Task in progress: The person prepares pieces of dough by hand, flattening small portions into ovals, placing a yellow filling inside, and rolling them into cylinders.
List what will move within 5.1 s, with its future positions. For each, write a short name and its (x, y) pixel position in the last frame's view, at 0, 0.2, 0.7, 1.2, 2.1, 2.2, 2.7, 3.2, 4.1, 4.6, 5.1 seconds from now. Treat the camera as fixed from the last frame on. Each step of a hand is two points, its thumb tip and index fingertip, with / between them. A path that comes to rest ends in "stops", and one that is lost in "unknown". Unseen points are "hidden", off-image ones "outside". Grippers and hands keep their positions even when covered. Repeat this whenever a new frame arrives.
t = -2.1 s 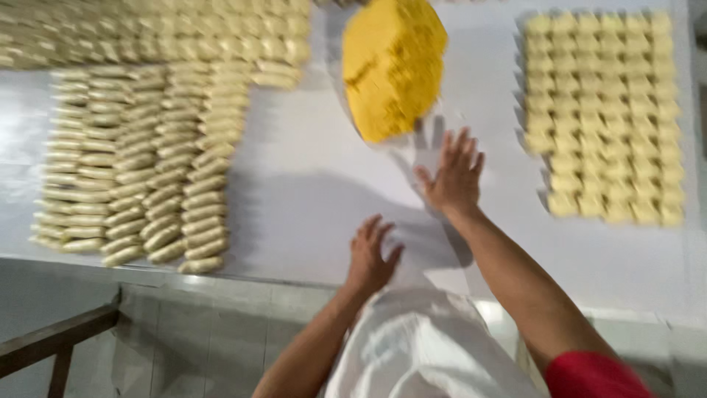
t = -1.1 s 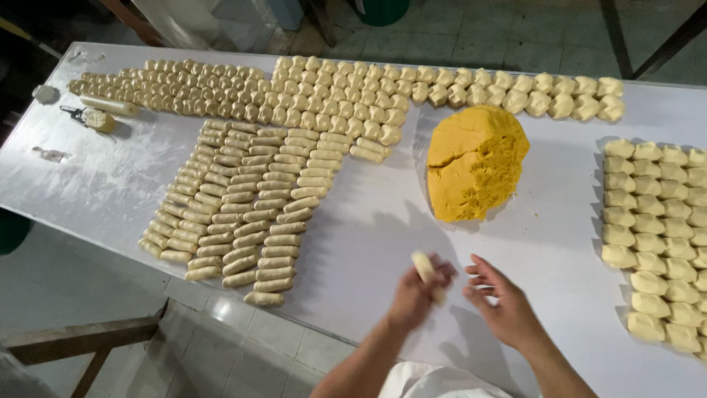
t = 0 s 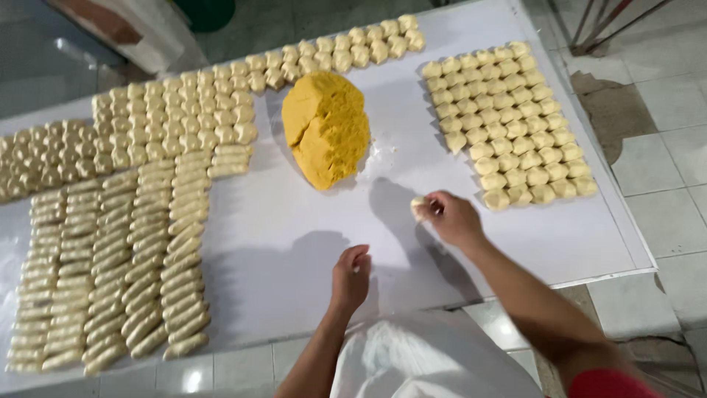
pale dough piece: (421, 208) (403, 229) (396, 223) (394, 222) (399, 232) (399, 232) (399, 232) (405, 231) (396, 245) (393, 216) (409, 222)
pinch of yellow filling: hidden hidden hidden hidden hidden (356, 124) (407, 203) (409, 213) (396, 235) (403, 229) (410, 223)
left hand: (367, 256)/(366, 247) (395, 255)/(397, 238) (414, 257)/(406, 232) (403, 254)/(403, 242) (335, 286)/(333, 274) (337, 286)/(335, 274) (369, 269)/(369, 256) (397, 234)/(402, 209) (315, 290)/(311, 276) (348, 258)/(346, 242) (408, 247)/(396, 219)
right hand: (420, 209)/(428, 202) (401, 230)/(419, 221) (365, 198)/(374, 164) (401, 221)/(399, 211) (347, 127)/(349, 110) (355, 129)/(356, 118) (416, 208)/(419, 197) (412, 236)/(409, 222) (352, 132)/(382, 105) (380, 228)/(390, 185) (408, 244)/(424, 215)

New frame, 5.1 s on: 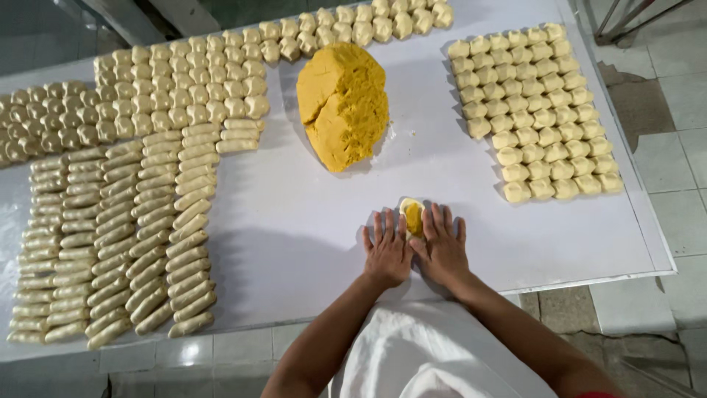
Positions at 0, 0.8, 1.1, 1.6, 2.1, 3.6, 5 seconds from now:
pale dough piece: (412, 218) (409, 218) (403, 230) (390, 230) (402, 246) (397, 228) (221, 162)
pale dough piece: (478, 128) (478, 128) (478, 128) (478, 128) (478, 128) (478, 128) (400, 218)
left hand: (410, 243)/(399, 213) (403, 203)/(402, 197) (397, 218)/(396, 207) (384, 233)/(385, 215) (402, 256)/(398, 233) (375, 270)/(371, 252) (379, 246)/(381, 233)
right hand: (410, 240)/(428, 210) (419, 199)/(415, 191) (409, 222)/(412, 209) (402, 232)/(407, 207) (410, 254)/(412, 228) (393, 237)/(396, 214) (397, 218)/(416, 206)

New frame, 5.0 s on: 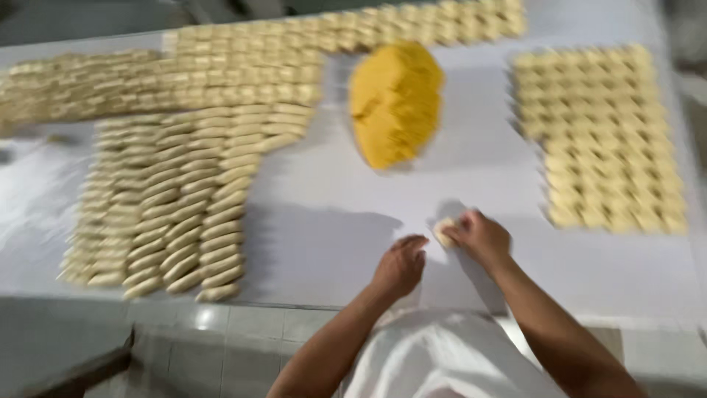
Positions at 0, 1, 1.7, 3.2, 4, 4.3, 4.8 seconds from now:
pale dough piece: (446, 232) (450, 222) (454, 238) (461, 235) (462, 249) (463, 242) (464, 239)
pinch of yellow filling: hidden hidden hidden (463, 226) (457, 248) (458, 245) hidden
left hand: (420, 255)/(424, 243) (447, 258)/(452, 248) (412, 282)/(411, 273) (447, 247)/(442, 219) (455, 231)/(454, 208) (461, 234)/(455, 217) (456, 242)/(459, 225)
right hand: (443, 231)/(465, 224) (457, 219)/(458, 210) (399, 94)/(410, 72) (463, 248)/(474, 223) (469, 234)/(478, 217) (466, 236)/(476, 224) (467, 238)/(471, 222)

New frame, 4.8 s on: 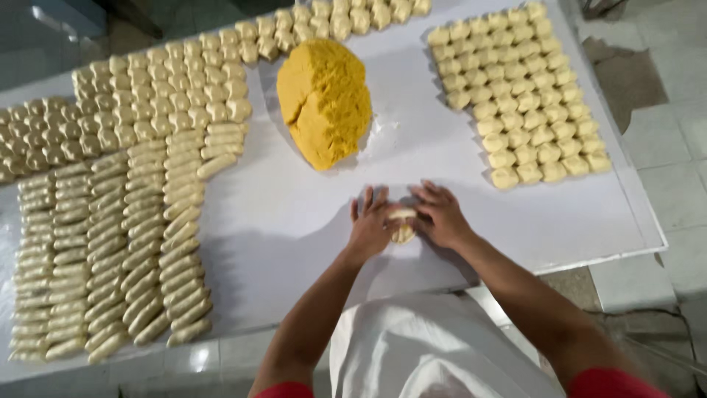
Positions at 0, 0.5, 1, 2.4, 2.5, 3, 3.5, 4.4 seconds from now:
pale dough piece: (402, 224) (402, 231) (404, 239) (289, 234) (245, 215) (219, 176) stops
pale dough piece: (458, 99) (458, 99) (458, 99) (458, 99) (458, 99) (454, 109) (400, 211) (394, 207)
left hand: (401, 227)/(401, 211) (404, 237)/(399, 218) (395, 257)/(379, 219) (310, 233)/(312, 224) (260, 208)/(264, 207) (327, 225)/(326, 216) (384, 243)/(389, 225) (408, 241)/(407, 229)
right hand: (410, 221)/(409, 205) (409, 232)/(411, 210) (418, 246)/(415, 221) (357, 229)/(358, 203) (380, 215)/(384, 194) (467, 123)/(457, 110) (403, 213)/(416, 206) (389, 191)/(391, 175)

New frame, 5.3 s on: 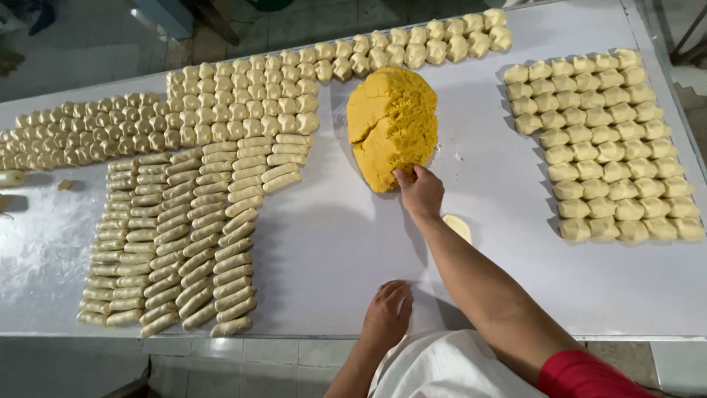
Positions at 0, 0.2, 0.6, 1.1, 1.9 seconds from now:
pale dough piece: (457, 229) (457, 229) (457, 229) (474, 252) (457, 245)
pinch of yellow filling: (402, 175) (426, 176) (463, 226) (469, 242) (457, 241)
left hand: (409, 296)/(409, 285) (408, 291)/(408, 279) (434, 263)/(436, 247) (452, 257)/(461, 231) (413, 272)/(413, 257)
right hand: (394, 169)/(409, 172) (423, 175)/(425, 175) (469, 232)/(472, 218) (467, 286)/(470, 274) (478, 193)/(476, 183)

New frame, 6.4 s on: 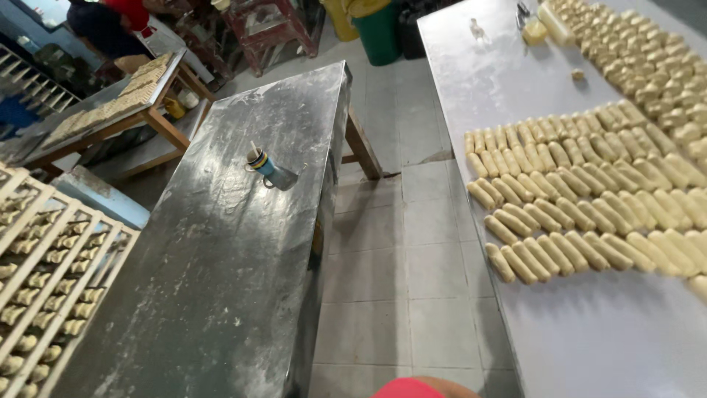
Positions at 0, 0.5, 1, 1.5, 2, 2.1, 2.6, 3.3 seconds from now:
pale dough piece: hidden (629, 371) outside (701, 277) stops

